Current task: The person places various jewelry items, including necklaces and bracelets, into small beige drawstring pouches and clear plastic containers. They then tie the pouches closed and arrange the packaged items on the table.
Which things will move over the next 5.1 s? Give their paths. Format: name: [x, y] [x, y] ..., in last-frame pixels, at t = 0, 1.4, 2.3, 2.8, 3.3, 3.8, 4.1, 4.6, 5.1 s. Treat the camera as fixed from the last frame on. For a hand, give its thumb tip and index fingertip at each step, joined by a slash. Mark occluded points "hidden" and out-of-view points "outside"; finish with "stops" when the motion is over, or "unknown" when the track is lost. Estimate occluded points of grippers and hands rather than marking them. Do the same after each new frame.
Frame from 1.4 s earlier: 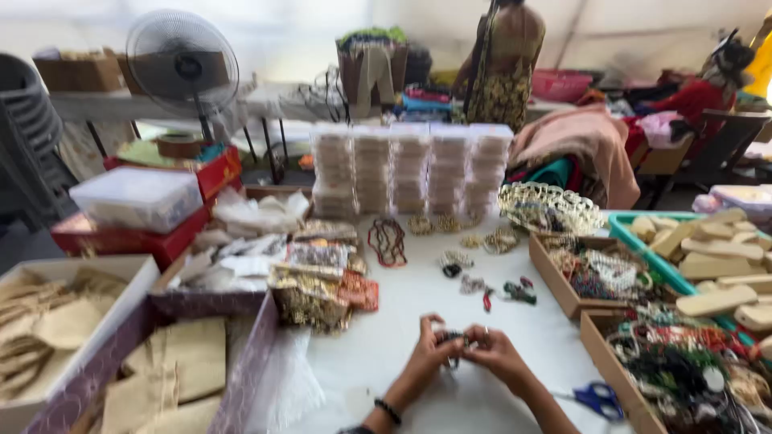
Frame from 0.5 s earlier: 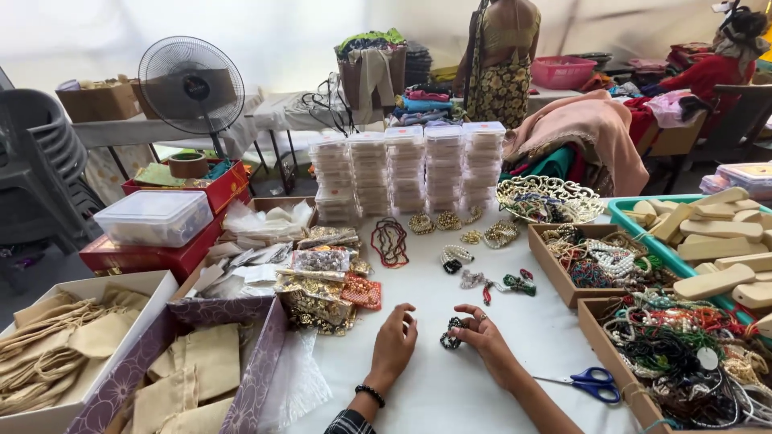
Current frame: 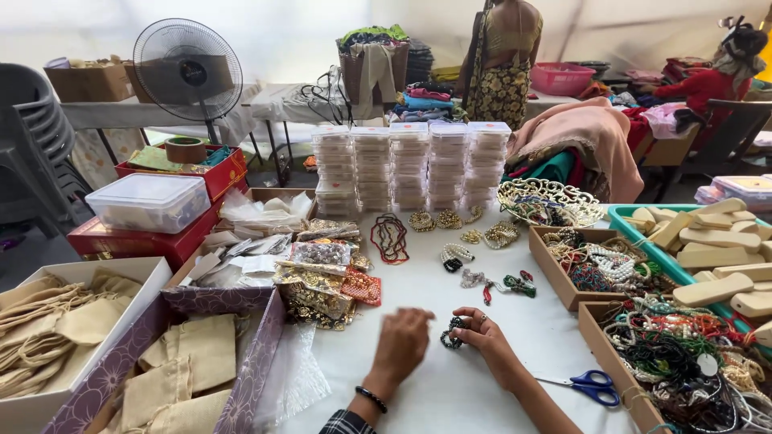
dark beaded necklace: [454, 333] [455, 330] [453, 327] hidden hidden hidden hidden [474, 306] [470, 307]
beige drawstring pouch: hidden [177, 370] [414, 320] [451, 305] [435, 297] [449, 294] [452, 296] [438, 291] [463, 298]
beige drawstring pouch: hidden hidden [332, 334] [357, 346] stops
left hand: [430, 333]/[433, 321] [199, 364]/[186, 350] [452, 267]/[426, 290] [446, 312]/[442, 310] [434, 292]/[420, 288] [448, 299]/[447, 301] [446, 299]/[447, 301] [460, 312]/[457, 304] [484, 336]/[476, 299]
right hand: [457, 331]/[454, 315] [449, 325]/[445, 322] [459, 318]/[440, 309] [468, 292]/[458, 301] [450, 306]/[448, 307] [448, 315]/[451, 315] [452, 311]/[452, 313] [455, 311]/[460, 294] [473, 307]/[469, 296]

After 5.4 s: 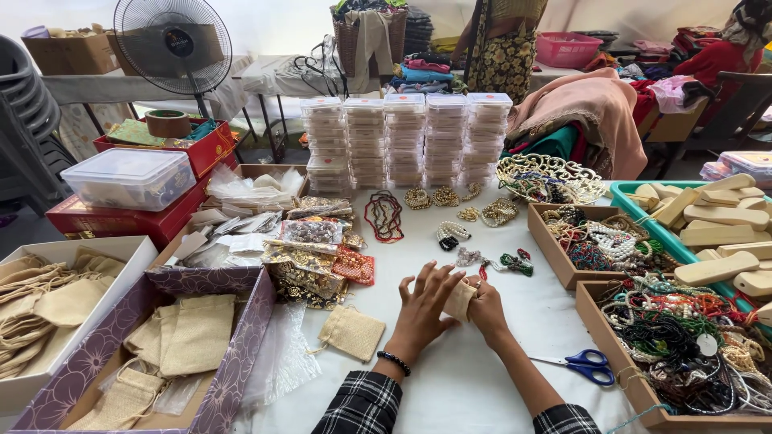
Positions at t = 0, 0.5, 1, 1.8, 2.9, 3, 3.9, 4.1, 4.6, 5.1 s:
dark beaded necklace: [465, 294] [461, 295] [448, 285] [459, 279] [454, 279] [453, 277] hidden hidden hidden hidden
beige drawstring pouch: [460, 299] [438, 286] [433, 291] [444, 298] [440, 289] [440, 288] [439, 294] [441, 288] [428, 297] [436, 293]
left hand: [457, 326]/[461, 274] [439, 304]/[425, 270] [434, 312]/[420, 282] [444, 313]/[434, 285] [446, 298]/[429, 277] [447, 297]/[429, 276] [455, 297]/[442, 279] [452, 291]/[443, 279] [408, 267]/[431, 260] [391, 267]/[446, 269]
right hand: [463, 290]/[457, 292] [465, 276]/[449, 276] [479, 280]/[451, 267] [495, 270]/[466, 264] [467, 278]/[457, 270] [464, 279]/[454, 271] [451, 287]/[447, 272] [463, 278]/[459, 266] [445, 286]/[443, 284] [456, 279]/[453, 281]

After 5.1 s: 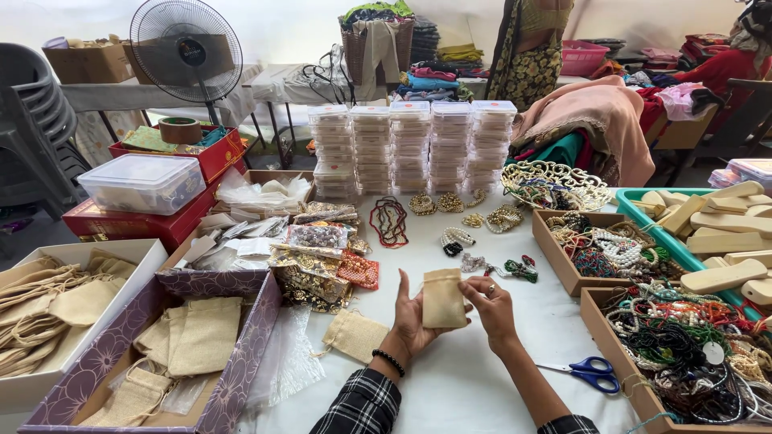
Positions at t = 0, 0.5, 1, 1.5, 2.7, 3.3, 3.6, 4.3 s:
left hand: [399, 272]/[453, 274] [437, 282]/[442, 286] [444, 286]/[450, 290] [438, 284]/[444, 288] [444, 295]/[451, 285] [449, 298]/[440, 298] [447, 299]/[435, 291] [462, 310]/[460, 305]
right hand: [463, 285]/[460, 287] [468, 280]/[464, 282] [454, 293]/[455, 289] [450, 290]/[465, 263] [460, 287]/[458, 282] [450, 299]/[447, 295] [450, 298]/[449, 290] [460, 289]/[457, 282]

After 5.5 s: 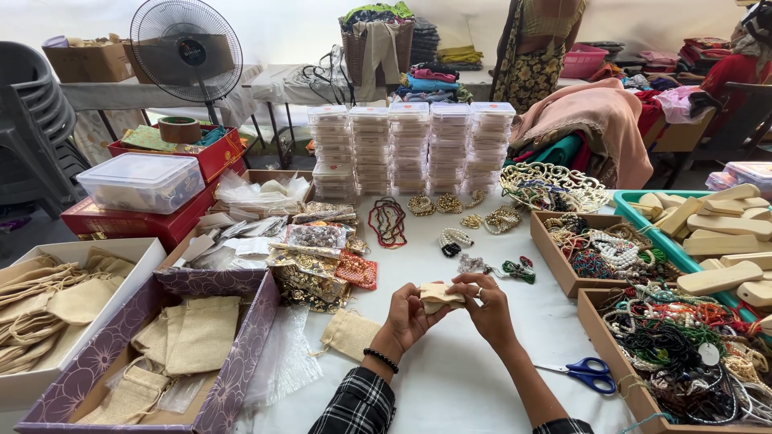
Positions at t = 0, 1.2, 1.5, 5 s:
left hand: [419, 287]/[445, 286] [442, 288]/[445, 278] [443, 289]/[449, 281] unknown
right hand: [456, 298]/[447, 287] [453, 290]/[453, 277] [452, 292]/[451, 281] [448, 312]/[451, 302]

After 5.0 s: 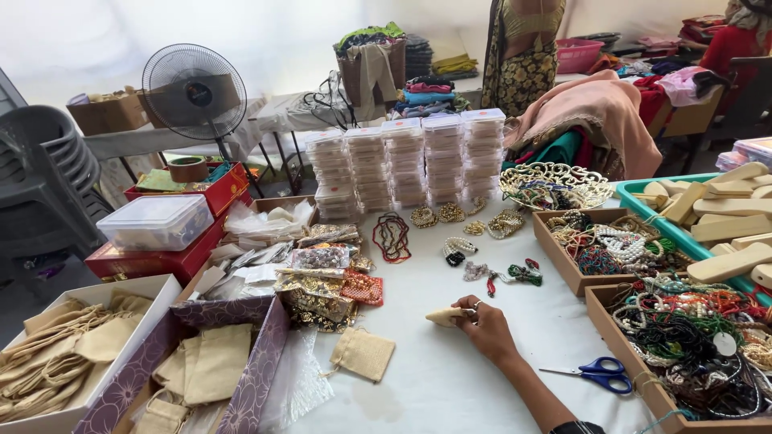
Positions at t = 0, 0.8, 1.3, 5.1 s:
beige drawstring pouch: [446, 317] [447, 317] [459, 301] [430, 334]
bunch of small clear plastic containers: hidden hidden [163, 329] [179, 290]
right hand: [453, 317]/[457, 307] [455, 319]/[456, 308] [467, 301]/[473, 295] [449, 342]/[436, 326]

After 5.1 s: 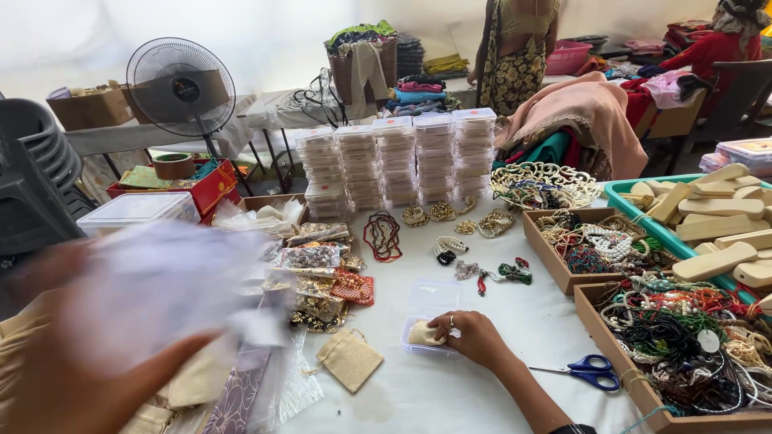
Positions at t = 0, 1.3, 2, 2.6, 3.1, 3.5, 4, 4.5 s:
beige drawstring pouch: [425, 334] [425, 332] [425, 329] [433, 326] [445, 316] stops
clear hinged plastic container: [431, 316] [432, 318] [436, 312] [443, 309] [460, 301] [459, 302] [460, 296] [465, 298]
bunch of small clear plastic containers: [175, 293] [402, 254] stops
left hand: [251, 321]/[198, 213] [413, 354]/[408, 303] [367, 295]/[372, 292] [391, 304]/[376, 283] [423, 420]/[428, 405] [287, 382]/[284, 375] [263, 430]/[258, 428] unknown
right hand: [444, 342]/[430, 327] [442, 341]/[430, 324] [445, 341]/[432, 323] [453, 335]/[440, 322] [466, 326]/[459, 320] stops

